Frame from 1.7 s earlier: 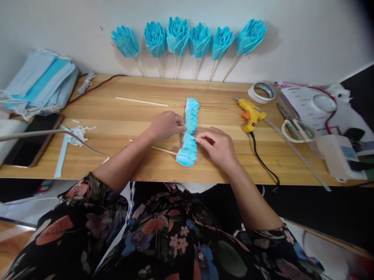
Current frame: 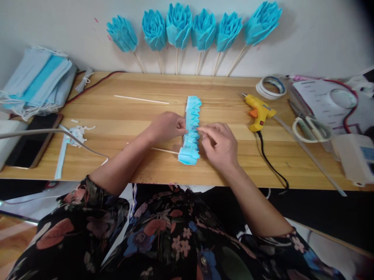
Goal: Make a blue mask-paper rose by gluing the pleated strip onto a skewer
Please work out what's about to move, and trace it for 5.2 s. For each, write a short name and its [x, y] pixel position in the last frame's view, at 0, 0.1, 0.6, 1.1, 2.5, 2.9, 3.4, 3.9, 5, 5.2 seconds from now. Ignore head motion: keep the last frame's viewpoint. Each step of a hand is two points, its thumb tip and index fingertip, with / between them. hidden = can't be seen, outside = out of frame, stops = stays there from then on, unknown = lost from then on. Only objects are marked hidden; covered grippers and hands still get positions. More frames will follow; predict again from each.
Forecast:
blue pleated strip on a wooden skewer: [191, 134] [191, 134] [191, 133] [190, 133] [190, 133] [191, 135] [190, 141] [190, 142] [188, 147] [188, 147]
left hand: [185, 131]/[182, 133] [184, 131]/[181, 133] [176, 129]/[185, 135] [170, 128]/[183, 133] [171, 130]/[187, 133] [170, 131]/[187, 134] [171, 132]/[186, 133] [173, 131]/[187, 133] [198, 131]/[191, 135] [184, 114]/[179, 123]
right hand: [205, 134]/[194, 132] [204, 137]/[191, 135] [202, 136]/[190, 137] [208, 138]/[192, 134] [198, 126]/[191, 126] [190, 128]/[188, 131] [192, 126]/[191, 132] [211, 116]/[209, 122] [203, 130]/[204, 147] [213, 128]/[208, 140]

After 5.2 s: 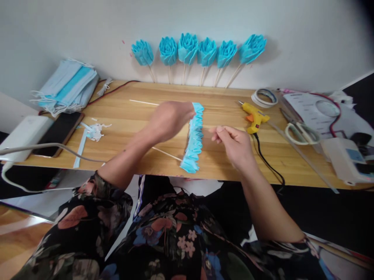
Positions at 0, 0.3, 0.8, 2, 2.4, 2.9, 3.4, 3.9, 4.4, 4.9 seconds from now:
left hand: [192, 114]/[187, 122] [126, 106]/[125, 117] [106, 133]/[104, 145] [103, 130]/[101, 125] [111, 128]/[106, 138] [108, 131]/[116, 128] [129, 133]/[134, 131] [91, 131]/[92, 128] [156, 147]/[162, 144] [163, 146]/[159, 147]
right hand: [216, 126]/[211, 137] [213, 122]/[210, 132] [174, 109]/[171, 107] [217, 103]/[212, 100] [209, 102]/[203, 107] [207, 102]/[202, 107] [206, 101]/[201, 107] [207, 102]/[201, 106] [207, 103]/[203, 107] [203, 105]/[202, 107]

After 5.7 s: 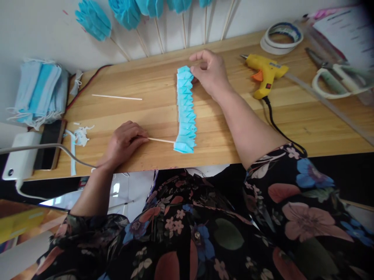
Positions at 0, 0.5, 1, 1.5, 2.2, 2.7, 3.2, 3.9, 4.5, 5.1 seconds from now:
right hand: [192, 68]/[190, 61] [192, 69]/[189, 62] [203, 59]/[194, 56] [207, 122]/[191, 130] [202, 134]/[186, 139] [202, 135]/[185, 138] [205, 134]/[187, 135] [210, 132]/[193, 136] [203, 138]/[186, 141] [217, 127]/[203, 127]

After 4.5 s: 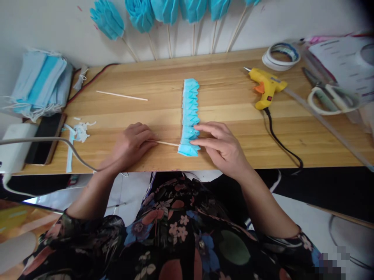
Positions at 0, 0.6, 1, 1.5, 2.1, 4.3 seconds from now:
blue pleated strip on a wooden skewer: [190, 121] [190, 117] [191, 115] stops
left hand: [158, 140]/[155, 141] [157, 135]/[155, 141] [156, 133]/[156, 139] [156, 128]/[157, 134] [160, 126]/[158, 130] [159, 126]/[165, 121]
right hand: [206, 142]/[189, 144] [221, 133]/[207, 132] stops

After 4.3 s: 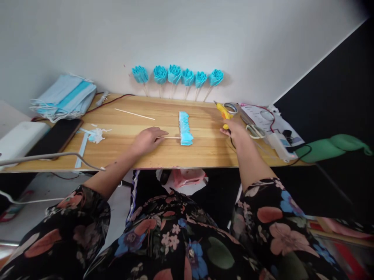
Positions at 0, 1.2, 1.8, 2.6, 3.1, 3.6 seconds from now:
yellow hot glue gun: hidden [210, 101] [203, 107] [202, 109] stops

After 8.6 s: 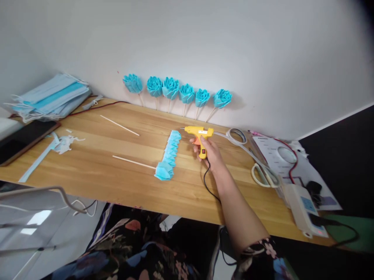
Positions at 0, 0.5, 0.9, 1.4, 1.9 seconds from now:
yellow hot glue gun: [200, 135] [211, 132] [204, 134] stops
right hand: [200, 136]/[195, 139] [207, 134]/[205, 136] [203, 136]/[199, 138] [199, 136]/[194, 140] [198, 136]/[194, 140]

